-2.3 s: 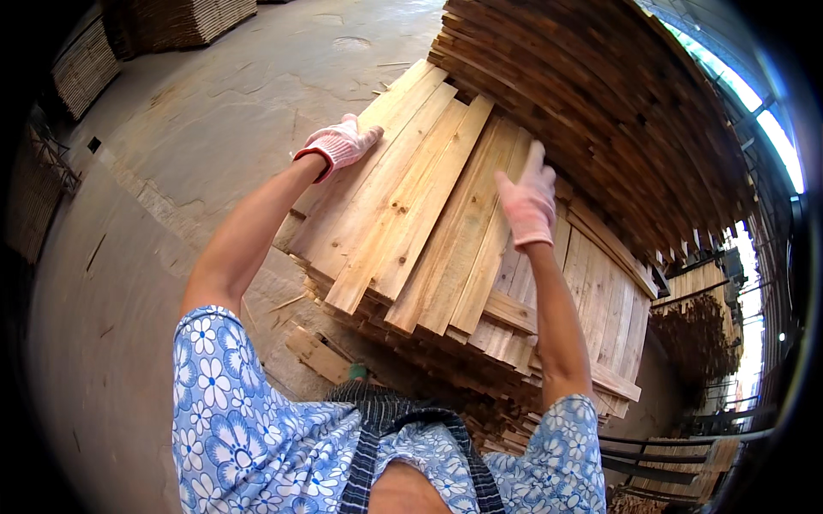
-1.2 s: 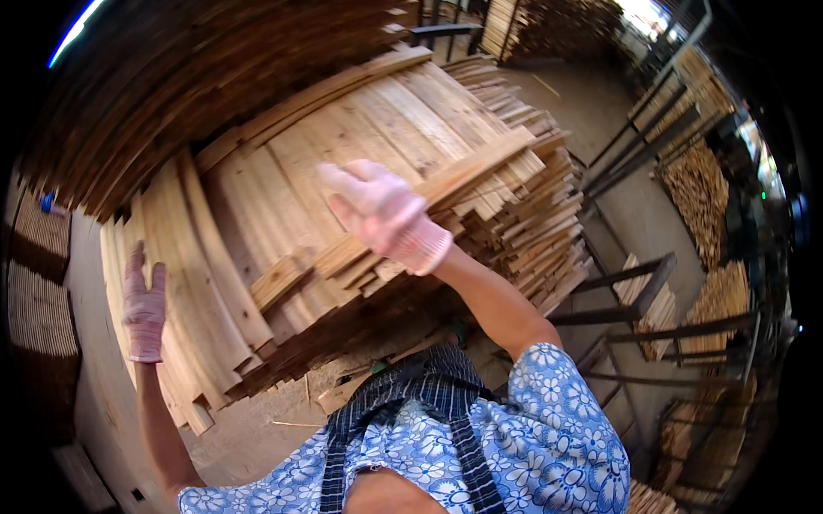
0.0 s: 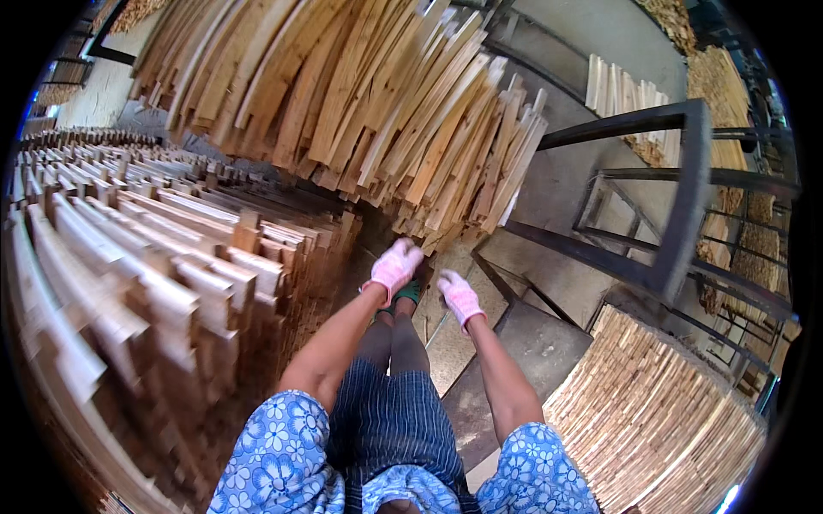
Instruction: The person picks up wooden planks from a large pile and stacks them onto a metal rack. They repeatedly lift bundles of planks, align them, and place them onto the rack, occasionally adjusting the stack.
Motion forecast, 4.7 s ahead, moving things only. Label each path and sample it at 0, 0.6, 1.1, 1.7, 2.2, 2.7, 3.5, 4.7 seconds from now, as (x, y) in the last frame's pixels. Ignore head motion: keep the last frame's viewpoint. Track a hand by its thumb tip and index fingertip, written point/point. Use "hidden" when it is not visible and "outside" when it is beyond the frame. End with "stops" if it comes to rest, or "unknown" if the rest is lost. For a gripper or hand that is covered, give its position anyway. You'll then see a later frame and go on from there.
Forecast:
bundle of wooden planks: (444, 148) (447, 158) (448, 149) (447, 160) (439, 181) (445, 237) (439, 261) hidden
left hand: (418, 252)/(407, 242) (417, 183)/(415, 153) (425, 188)/(418, 156) (437, 170)/(424, 133) (407, 216)/(371, 199) (420, 287)/(400, 271) (410, 261)/(416, 256) unknown
right hand: (440, 278)/(440, 273) (448, 204)/(463, 221) (442, 208)/(442, 207) (444, 194)/(434, 192) (448, 206)/(435, 207) (457, 269)/(443, 270) (444, 253)/(462, 249) unknown

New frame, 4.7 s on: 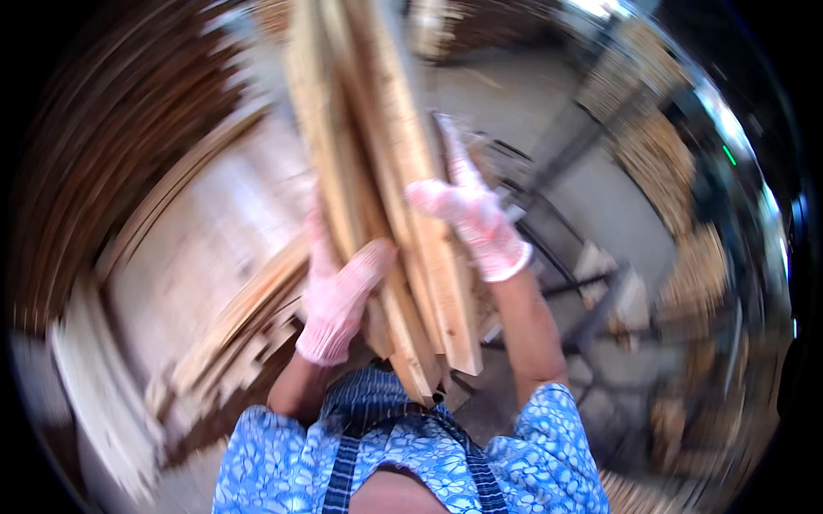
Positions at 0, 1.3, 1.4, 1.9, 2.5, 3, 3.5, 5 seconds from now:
bundle of wooden planks: (386, 193) (225, 293) (225, 293) (225, 293) (282, 207) (275, 223) (277, 230) (204, 261)
left hand: (384, 249)/(326, 184) (154, 396)/(122, 374) (155, 391)/(122, 370) (108, 396)/(99, 399) (113, 402)/(101, 411) (225, 245)/(205, 237) (223, 223)/(171, 232) (167, 259)/(150, 248)
right hand: (414, 195)/(430, 127) (253, 185)/(240, 144) (248, 177)/(233, 139) (190, 272)/(179, 218) (203, 245)/(181, 193) (243, 186)/(223, 145) (287, 177)/(267, 142) (184, 246)/(172, 199)

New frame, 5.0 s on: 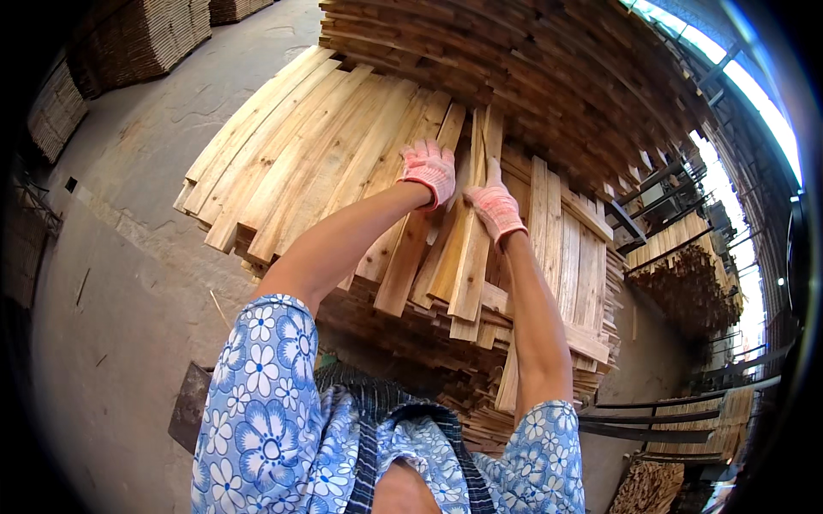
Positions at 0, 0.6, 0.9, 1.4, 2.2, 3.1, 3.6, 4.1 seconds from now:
bundle of wooden planks: (465, 218) (445, 227) (443, 224) (455, 232) (405, 193) (388, 194) stops
long wooden slat: (534, 270) (534, 270) (534, 270) (534, 270) (534, 270) (534, 270) (475, 263) (321, 157)
long wooden slat: hidden hidden (550, 258) (550, 258) (550, 258) (541, 231) (525, 253) (439, 189)
left hand: (443, 177)/(439, 153) (435, 188)/(439, 174) (432, 188)/(437, 172) (453, 208)/(445, 168) (432, 286)/(450, 263) (422, 198)/(419, 169) (493, 222)/(495, 173) (349, 142)/(352, 101)
right hand: (462, 191)/(486, 161) (444, 184)/(470, 160) (443, 188)/(470, 156) (462, 196)/(469, 178) (541, 334)/(560, 299) (529, 209)/(533, 191) (520, 210)/(532, 195) (442, 143)/(458, 132)

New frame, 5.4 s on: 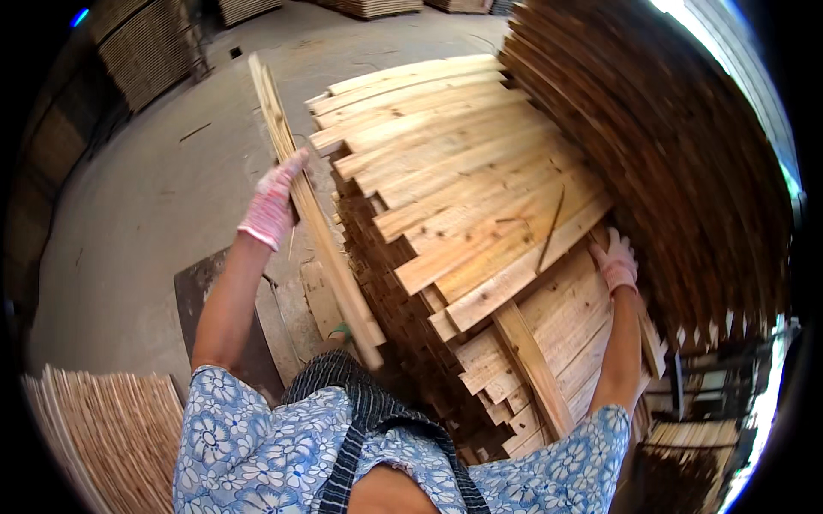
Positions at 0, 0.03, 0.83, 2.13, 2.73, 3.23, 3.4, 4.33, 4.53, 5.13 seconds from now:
long wooden slat: (312, 218) (310, 222) (373, 236) (380, 194) (403, 141) (414, 152) (412, 141) (489, 249) (489, 249) hidden
long wooden slat: (321, 225) (319, 230) (376, 246) (385, 209) (410, 153) (416, 163) (413, 151) (469, 225) hidden hidden
left hand: (302, 152)/(305, 166) (301, 161)/(303, 175) (354, 218)/(354, 173) (380, 138)/(388, 151) (422, 169)/(424, 144) (431, 197)/(461, 175) (427, 182)/(454, 165) (508, 366)/(547, 360) (522, 379)/(562, 366) (378, 457)/(381, 451)
right hand: (593, 249)/(611, 229) (596, 248)/(614, 227) (587, 236)/(606, 227) (508, 264)/(519, 213) (488, 222)/(495, 192) (500, 271)/(503, 226) (483, 259)/(488, 215) (561, 443)/(594, 432) (568, 434)/(607, 433) (365, 450)/(366, 451)

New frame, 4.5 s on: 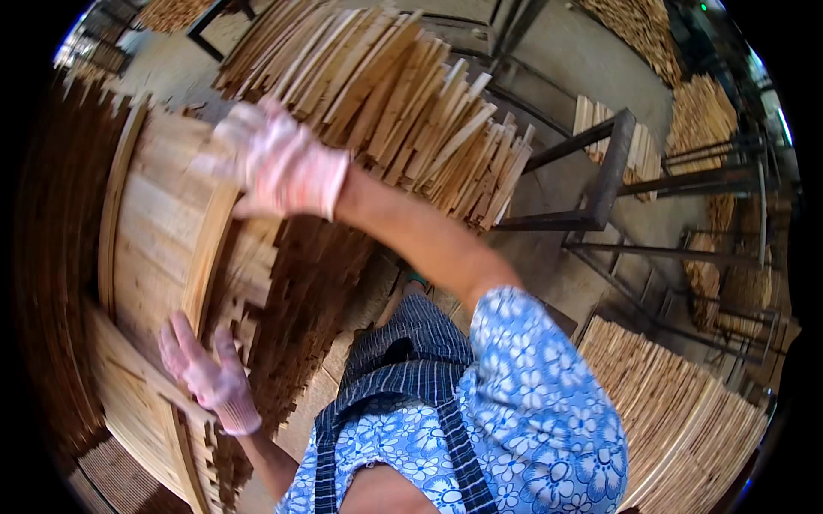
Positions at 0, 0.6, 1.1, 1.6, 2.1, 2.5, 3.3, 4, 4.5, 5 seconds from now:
bundle of wooden planks: hidden (492, 181) (492, 181) (485, 195) (489, 189) (487, 199) (468, 215) (468, 222) (473, 229) (465, 225)
left hand: (219, 329)/(180, 313) (443, 284)/(439, 277) (429, 230)/(414, 229) (453, 245)/(445, 242) (465, 225)/(447, 225) (461, 225)/(447, 227) (410, 242)/(413, 251) (438, 230)/(438, 240) (440, 239)/(453, 256) (459, 215)/(452, 215)
right hand: (238, 206)/(206, 157) (451, 286)/(454, 279) (495, 211)/(509, 204) (488, 204)/(515, 208) (494, 202)/(508, 210) (487, 211)/(499, 215) (470, 240)/(474, 240) (477, 237)/(471, 237) (495, 242)/(484, 242) (479, 242)/(467, 240)

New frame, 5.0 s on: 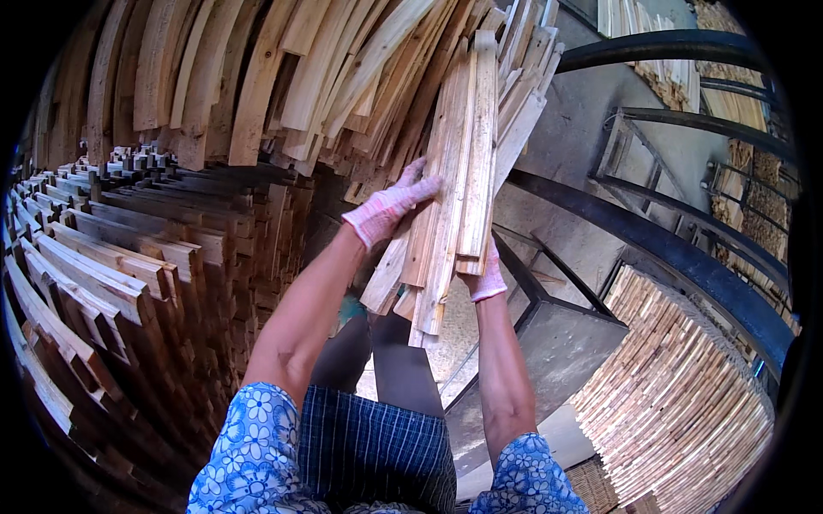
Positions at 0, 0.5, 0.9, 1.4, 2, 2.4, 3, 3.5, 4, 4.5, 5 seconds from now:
bundle of wooden planks: (457, 186) (471, 230) (491, 290) (500, 302) hidden hidden hidden hidden hidden hidden hidden
left hand: (441, 177)/(426, 162) (491, 243)/(437, 200) (500, 298)/(442, 258) (533, 325)/(454, 255) unknown
right hand: (486, 215)/(462, 207) (514, 237)/(485, 228) (534, 282)/(498, 272) (551, 312)/(523, 273) unknown

